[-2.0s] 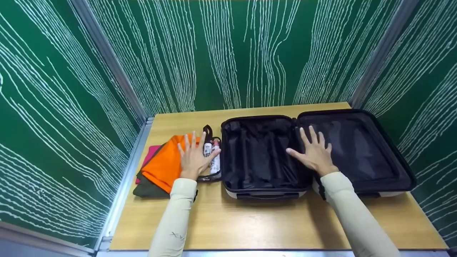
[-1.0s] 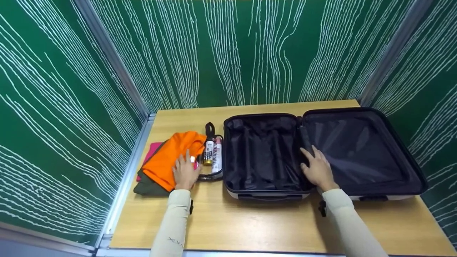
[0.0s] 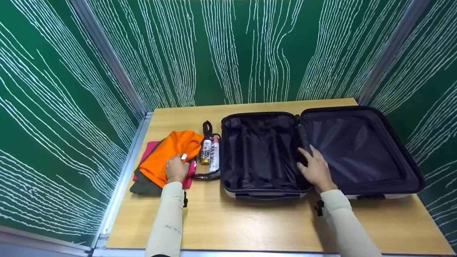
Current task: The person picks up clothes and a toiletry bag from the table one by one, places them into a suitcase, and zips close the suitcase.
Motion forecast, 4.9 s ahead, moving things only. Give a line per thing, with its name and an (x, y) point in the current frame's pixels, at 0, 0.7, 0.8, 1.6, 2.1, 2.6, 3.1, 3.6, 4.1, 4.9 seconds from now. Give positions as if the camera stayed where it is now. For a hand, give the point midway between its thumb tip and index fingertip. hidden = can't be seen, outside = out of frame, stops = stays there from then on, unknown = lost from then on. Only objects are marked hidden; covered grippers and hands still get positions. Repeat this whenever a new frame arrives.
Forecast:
left hand: (193, 159) (189, 163) (189, 164) (184, 168) (184, 169) (177, 170) (178, 172) (174, 172) (177, 170) (179, 168)
right hand: (307, 154) (308, 155) (308, 155) (317, 152) stops

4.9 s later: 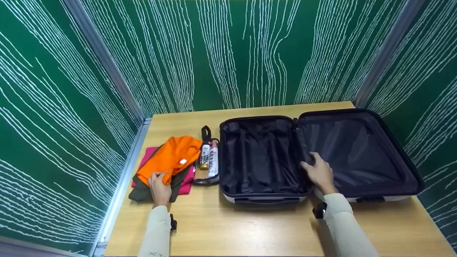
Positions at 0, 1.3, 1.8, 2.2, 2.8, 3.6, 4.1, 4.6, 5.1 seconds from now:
orange folded shirt: (169, 159) (177, 146) (174, 146) (174, 146) (175, 142) (178, 140) (180, 138) (185, 134) (191, 130)
left hand: (178, 174) (174, 152) (170, 147) (171, 143) (172, 135) (175, 132) (178, 128) (183, 123) (189, 121)

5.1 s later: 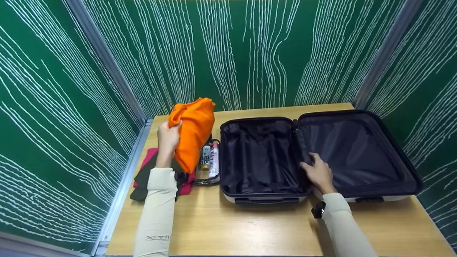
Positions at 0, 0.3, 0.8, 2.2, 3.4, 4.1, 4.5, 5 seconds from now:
orange folded shirt: (192, 131) (196, 129) (201, 129) (219, 131) (235, 126) (244, 125) (250, 126) (254, 122)
left hand: (190, 121) (194, 119) (201, 117) (216, 109) (230, 106) (239, 108) (244, 110) (250, 109)

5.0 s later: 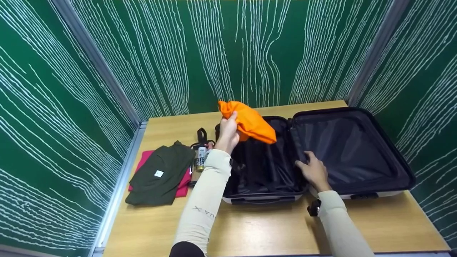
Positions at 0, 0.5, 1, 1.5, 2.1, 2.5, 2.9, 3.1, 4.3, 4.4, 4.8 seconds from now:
orange folded shirt: (248, 122) (253, 122) (256, 122) (256, 125) (256, 138) (254, 143) (254, 149) (252, 152) (249, 155) stops
left hand: (244, 109) (249, 109) (251, 109) (253, 112) (252, 129) (250, 137) (251, 150) (250, 155) (263, 167) (264, 164) (262, 161)

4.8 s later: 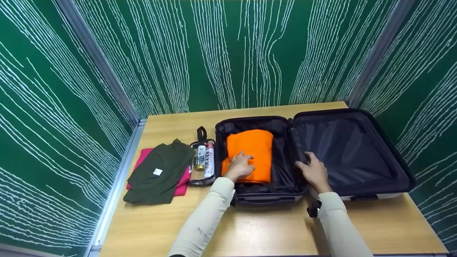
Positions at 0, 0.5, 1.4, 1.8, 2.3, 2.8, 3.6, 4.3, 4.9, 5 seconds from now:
left hand: (263, 161) (263, 165) (253, 158) (222, 145) (204, 161) (200, 160) (191, 159) (184, 161) stops

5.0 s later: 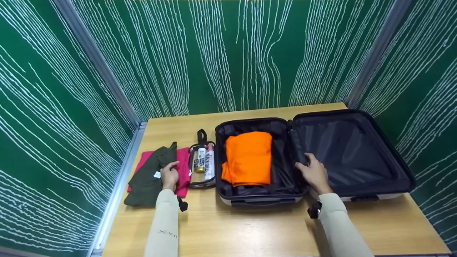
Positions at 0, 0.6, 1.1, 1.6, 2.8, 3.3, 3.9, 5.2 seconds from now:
left hand: (185, 164) (179, 165) (182, 166) (179, 165) (178, 165) (180, 164) (178, 163) (172, 161)

